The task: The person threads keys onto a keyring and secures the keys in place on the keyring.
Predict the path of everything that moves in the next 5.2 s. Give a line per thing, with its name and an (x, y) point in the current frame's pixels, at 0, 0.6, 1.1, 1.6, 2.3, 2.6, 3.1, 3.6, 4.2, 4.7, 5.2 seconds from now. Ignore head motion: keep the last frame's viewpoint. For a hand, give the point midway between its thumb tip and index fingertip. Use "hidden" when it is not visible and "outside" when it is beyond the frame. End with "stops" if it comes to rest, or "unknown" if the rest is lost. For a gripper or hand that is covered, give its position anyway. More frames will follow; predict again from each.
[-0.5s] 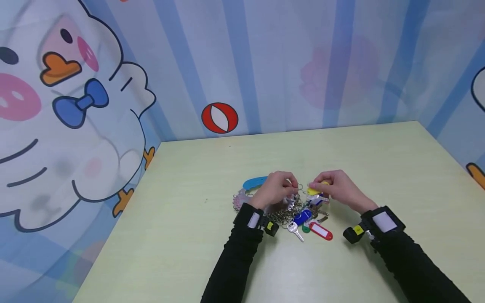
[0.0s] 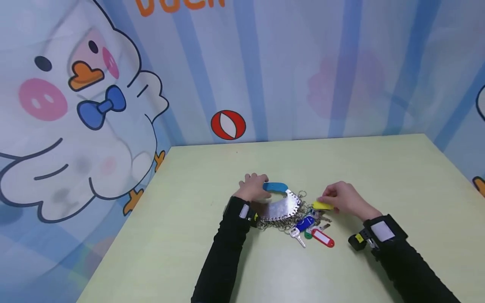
metal key organizer with blue handle and tagged keys: (280, 209) (279, 209) (278, 185) (274, 169) (269, 166) (271, 164) (275, 163) (276, 165) (276, 165) (272, 166) (272, 165)
left hand: (267, 186) (265, 184) (274, 164) (269, 139) (262, 139) (266, 134) (269, 138) (265, 140) stops
right hand: (314, 197) (314, 189) (306, 180) (291, 182) (292, 181) (290, 186) (289, 188) (290, 190) (285, 191) (293, 179) (300, 177)

